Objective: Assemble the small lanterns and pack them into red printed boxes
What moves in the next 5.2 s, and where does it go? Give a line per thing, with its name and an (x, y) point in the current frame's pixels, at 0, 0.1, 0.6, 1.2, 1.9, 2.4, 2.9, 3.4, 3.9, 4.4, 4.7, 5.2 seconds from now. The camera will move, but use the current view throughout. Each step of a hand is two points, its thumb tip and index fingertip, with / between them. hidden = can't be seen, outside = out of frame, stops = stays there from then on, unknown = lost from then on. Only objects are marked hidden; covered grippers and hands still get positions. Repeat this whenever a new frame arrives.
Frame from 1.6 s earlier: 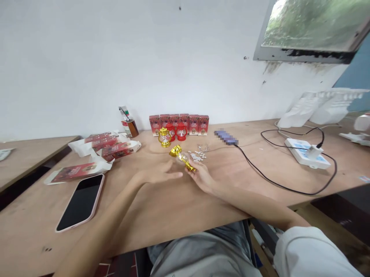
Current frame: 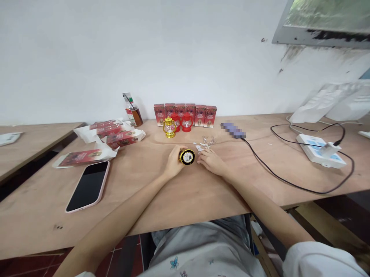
right hand: (197, 161)/(198, 162) (197, 159)/(197, 160) (193, 164)/(190, 163) (209, 161)/(207, 161) (204, 158)/(204, 159) (196, 163)/(193, 163) (202, 154)/(200, 154) (205, 156)/(206, 156) (202, 152)/(203, 153) (193, 161)/(192, 161) (193, 165)/(187, 162) (193, 165)/(184, 155)

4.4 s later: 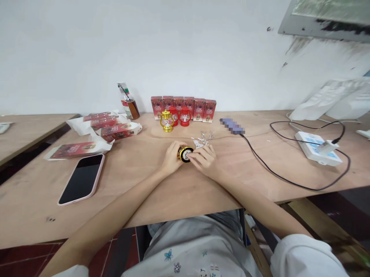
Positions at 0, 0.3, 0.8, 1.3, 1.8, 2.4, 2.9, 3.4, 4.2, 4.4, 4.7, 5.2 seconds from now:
small gold lantern: (185, 154) (185, 153) (181, 150) (178, 148) (180, 149) (184, 152) (186, 154) (186, 154) (182, 151) stops
small white battery cover: hidden hidden hidden hidden (194, 153) (193, 153) (189, 155) (189, 155) (186, 152) (186, 151) hidden hidden
left hand: (188, 154)/(187, 148) (185, 154)/(186, 147) (184, 151)/(182, 144) (184, 150)/(180, 143) (184, 151)/(181, 144) (188, 154)/(188, 146) (188, 155)/(191, 147) (188, 155)/(190, 148) (184, 151)/(185, 145) (182, 151)/(184, 144) stops
right hand: (190, 156)/(188, 156) (189, 160)/(184, 157) (189, 160)/(181, 150) (200, 151)/(196, 143) (194, 156)/(192, 150) (195, 153)/(194, 153) (193, 153)/(190, 153) (193, 153)/(190, 153) (188, 159)/(184, 149) (188, 160)/(184, 149) (195, 157)/(188, 153) (192, 160)/(187, 157)

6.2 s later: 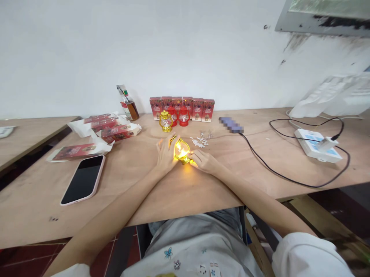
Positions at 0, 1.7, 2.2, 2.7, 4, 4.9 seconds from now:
small gold lantern: (182, 151) (174, 145) (174, 144) (175, 144) (177, 146) (177, 147)
right hand: (190, 160)/(187, 158) (194, 138)/(192, 137) (195, 137)/(192, 138) (193, 137)/(189, 138) (186, 150)/(183, 154) (185, 152)/(184, 154)

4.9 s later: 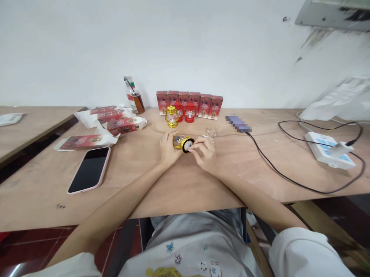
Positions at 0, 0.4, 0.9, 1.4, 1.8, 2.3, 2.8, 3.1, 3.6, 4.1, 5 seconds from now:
small gold lantern: (183, 143) (183, 143) (183, 143) (183, 143) (182, 143) (182, 143) (183, 143) (182, 143) (179, 141) (176, 137) (177, 137)
left hand: (184, 146)/(179, 134) (184, 146)/(179, 134) (185, 146)/(179, 134) (186, 146)/(179, 134) (185, 146)/(179, 134) (184, 145)/(179, 133) (184, 144)/(178, 132) (183, 143)/(177, 131) (181, 143)/(177, 130) (184, 140)/(177, 134) (179, 135)/(170, 133)
right hand: (192, 148)/(190, 150) (191, 149)/(190, 151) (190, 149)/(189, 149) (190, 149)/(193, 143) (189, 149)/(193, 143) (189, 149)/(193, 144) (189, 153)/(195, 142) (189, 153)/(193, 144) (209, 133)/(206, 133) (212, 136)/(209, 136) (214, 135)/(214, 135)

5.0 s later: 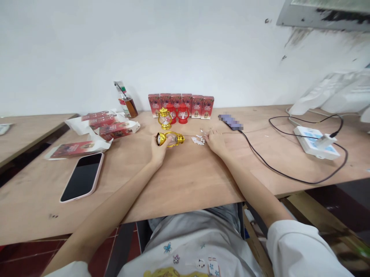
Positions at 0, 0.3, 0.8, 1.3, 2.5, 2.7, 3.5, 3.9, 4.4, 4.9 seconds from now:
small gold lantern: (170, 139) (169, 139) (167, 139) (172, 141) (174, 142) (175, 142) (179, 141) (179, 140) (186, 148) (187, 148)
left hand: (172, 137)/(163, 136) (167, 134)/(162, 136) (163, 134)/(162, 136) (168, 135)/(167, 137) (171, 137)/(171, 138) (171, 137)/(171, 138) (184, 149)/(178, 140) (184, 147)/(177, 139) (189, 155)/(186, 148) (186, 156)/(186, 148)
right hand: (207, 135)/(207, 135) (215, 128)/(213, 129) (196, 134)/(195, 139) (193, 137)/(192, 140) (192, 137)/(193, 141) (191, 137)/(193, 141) (191, 143)/(186, 143) (190, 142)/(193, 131) (188, 140)/(186, 136) (188, 141)/(185, 138)

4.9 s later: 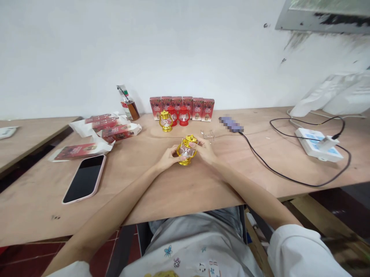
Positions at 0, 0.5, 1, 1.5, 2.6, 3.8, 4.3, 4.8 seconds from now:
small gold lantern: (187, 150) (196, 144) stops
red printed box: (120, 132) (120, 132) (119, 134) (153, 139) (163, 147) (164, 146) (163, 146) (165, 148)
left hand: (187, 158)/(187, 150) (161, 141)/(159, 135) (142, 139)/(144, 131) (157, 146)/(159, 146) (175, 154)/(174, 155) (177, 158)/(174, 152) (173, 152)/(174, 151) (178, 161)/(176, 148)
right hand: (189, 143)/(186, 140) (194, 137)/(197, 136) (196, 143)/(203, 130) (183, 161)/(173, 158) (176, 160)/(174, 148) (182, 153)/(178, 148) (176, 158)/(175, 154) (182, 148)/(180, 156)

